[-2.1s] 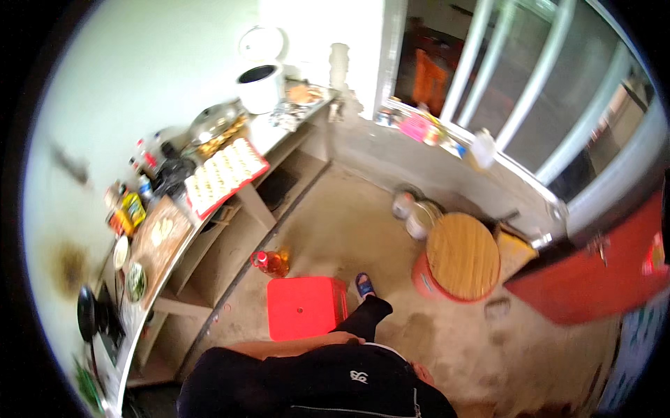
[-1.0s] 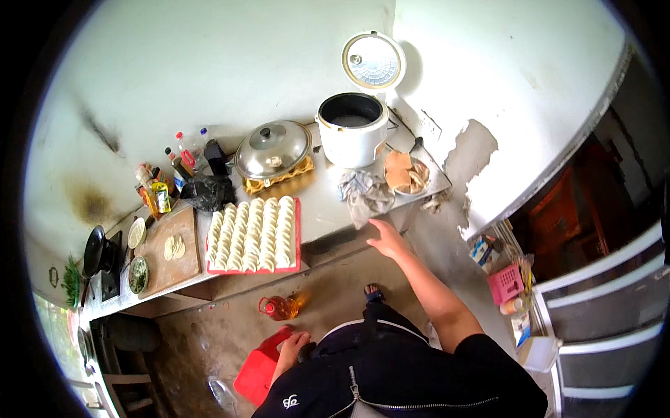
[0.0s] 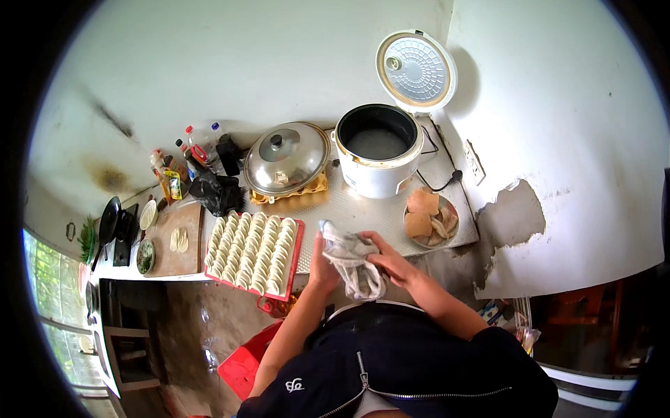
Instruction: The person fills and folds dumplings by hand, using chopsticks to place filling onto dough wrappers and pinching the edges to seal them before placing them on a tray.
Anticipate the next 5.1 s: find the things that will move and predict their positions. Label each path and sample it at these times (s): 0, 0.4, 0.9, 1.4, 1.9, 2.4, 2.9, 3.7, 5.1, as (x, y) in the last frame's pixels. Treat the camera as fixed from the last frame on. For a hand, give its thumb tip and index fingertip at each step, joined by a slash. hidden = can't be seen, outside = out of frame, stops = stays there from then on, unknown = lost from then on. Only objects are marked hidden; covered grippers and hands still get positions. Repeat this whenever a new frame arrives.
grey dish cloth: (350, 257) (352, 268) (353, 272) (338, 271) (355, 262) (354, 223) stops
left hand: (316, 233)/(344, 230) (331, 250)/(356, 247) (325, 264)/(345, 254) (322, 260)/(328, 251) (339, 251)/(348, 244) (309, 354)/(313, 358) (316, 382)/(322, 383) (318, 400)/(326, 396) outside
right hand: (362, 258)/(355, 237) (364, 277)/(358, 245) (360, 257)/(333, 265) (345, 268)/(341, 254) (354, 266)/(351, 244) (364, 255)/(361, 239) (350, 334)/(353, 325) (311, 346)/(317, 349) (246, 412)/(261, 413)

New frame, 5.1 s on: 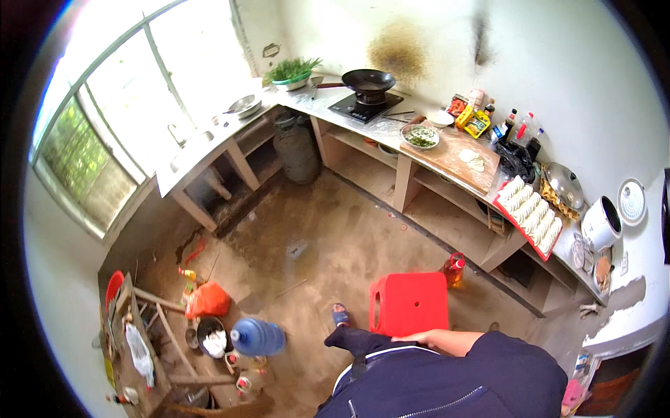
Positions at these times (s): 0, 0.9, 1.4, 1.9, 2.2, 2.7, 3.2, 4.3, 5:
pair of black chopsticks: (398, 116) (398, 116) (398, 116) (398, 117) (406, 110) (405, 107) (424, 97) (435, 97) (430, 106)
bowl of green filling: (420, 136) (420, 136) (420, 136) (420, 136) (420, 136) (420, 136) (420, 136) (417, 159) (418, 155)
left hand: (320, 390)/(323, 394) (297, 253)/(296, 256) (378, 132)/(379, 133) (403, 131)/(403, 131) (395, 120)/(396, 119) (396, 115)/(396, 114) (411, 120)/(414, 115) (400, 146)/(399, 150) (397, 145)/(399, 147)
right hand: (398, 334)/(402, 345) (399, 270)/(399, 272) (397, 187)/(399, 188) (404, 180)/(405, 185) (411, 176)/(412, 180) (416, 164)/(418, 166) (430, 129)/(430, 131) (437, 128)/(438, 128) (435, 138)/(433, 139)

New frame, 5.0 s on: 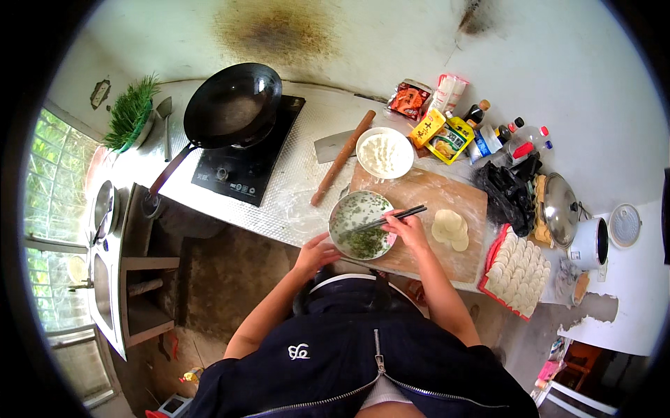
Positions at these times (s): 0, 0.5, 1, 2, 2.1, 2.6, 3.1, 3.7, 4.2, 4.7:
pair of black chopsticks: (387, 219) (396, 209) (399, 232) (399, 225) (401, 229) (428, 240) (440, 229) stops
left hand: (329, 245)/(331, 233) (329, 244)/(331, 234) (337, 243)/(336, 233) (337, 236)/(338, 224) (337, 235)/(336, 223) (338, 236)/(334, 224) (335, 236)/(330, 224) (331, 238)/(327, 229) (318, 232)/(316, 226) (304, 233)/(299, 221)
right hand: (390, 216)/(386, 214) (401, 206)/(398, 203) (393, 232)/(390, 229) (394, 220)/(390, 217) (399, 223)/(395, 220) (425, 234)/(424, 231) (404, 239)/(401, 233) (398, 217)/(398, 219) (425, 238)/(425, 237) (454, 218)/(457, 219)

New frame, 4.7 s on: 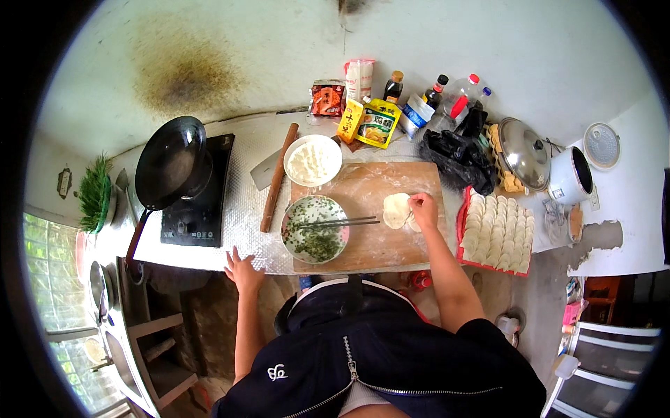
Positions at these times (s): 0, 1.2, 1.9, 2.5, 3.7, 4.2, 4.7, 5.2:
pair of black chopsticks: (338, 223) (330, 226) (337, 238) (352, 234) (353, 232) (350, 237) (330, 234) (300, 272)
round dumpling wrapper: (415, 206) (283, 276) (282, 261) (281, 262) (283, 264) (283, 263) (299, 245) (295, 238)
left hand: (264, 260)/(258, 250) (279, 271)/(281, 264) (277, 256)/(284, 250) (277, 256)/(284, 251) (278, 259)/(284, 255) (279, 259)/(285, 253) (289, 239)/(301, 235) (283, 232)/(298, 227)
right hand: (408, 200)/(413, 199) (350, 208)/(351, 206) (346, 238)/(344, 233) (366, 232)/(364, 227) (365, 230)/(362, 225) (364, 233)/(362, 229) (361, 229)/(357, 221) (335, 256)/(329, 254)

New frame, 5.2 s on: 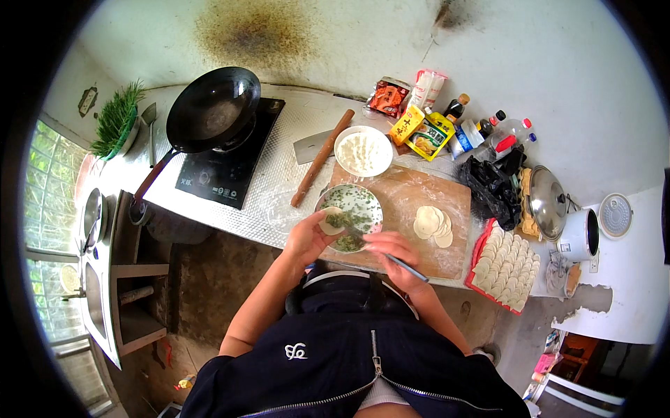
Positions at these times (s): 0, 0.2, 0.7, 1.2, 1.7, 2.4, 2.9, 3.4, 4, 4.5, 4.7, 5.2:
pair of black chopsticks: (388, 255) (395, 235) (402, 235) (392, 230) (392, 230) (394, 232) (379, 223) (375, 228) (393, 225) (379, 236) (391, 236) (396, 229)
right hand: (377, 249)/(373, 245) (387, 239)/(386, 234) (394, 234)/(392, 227) (393, 230)/(389, 225) (397, 228)/(393, 222) (408, 231)/(405, 224) (387, 228)/(388, 218) (381, 235)/(384, 225) (405, 229)/(402, 221) (391, 232)/(385, 230) (405, 234)/(400, 231) (406, 228)/(402, 221)

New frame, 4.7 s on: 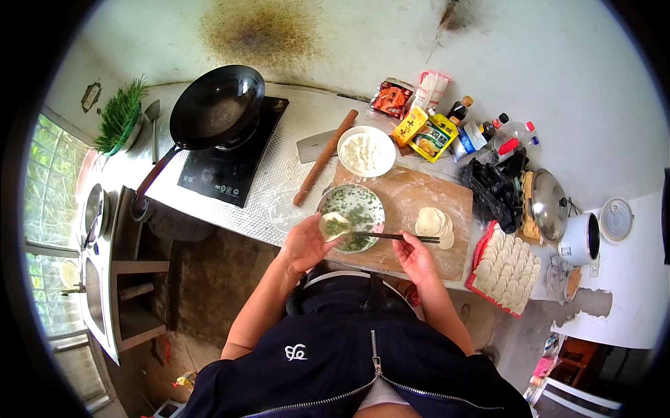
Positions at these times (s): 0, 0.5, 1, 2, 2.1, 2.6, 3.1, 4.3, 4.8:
pair of black chopsticks: (393, 236) (399, 228) (397, 224) (410, 225) stops
round dumpling wrapper: (334, 226) (338, 228) (337, 229) (335, 227) (339, 229) (351, 231) stops
left hand: (318, 214)/(338, 214) (325, 216)/(343, 216) (323, 216)/(342, 216) (319, 218)/(337, 220) (322, 218)/(339, 220) (350, 233)/(358, 224) (356, 233)/(360, 227) (345, 234)/(348, 221) (342, 231)/(344, 225)
right hand: (407, 234)/(402, 231) (408, 229)/(404, 221) (407, 223)/(402, 217) (368, 242)/(370, 238) (358, 245)/(358, 236) (358, 233)/(363, 229) (361, 229)/(366, 223) (368, 232)/(366, 222) (367, 233)/(368, 225)

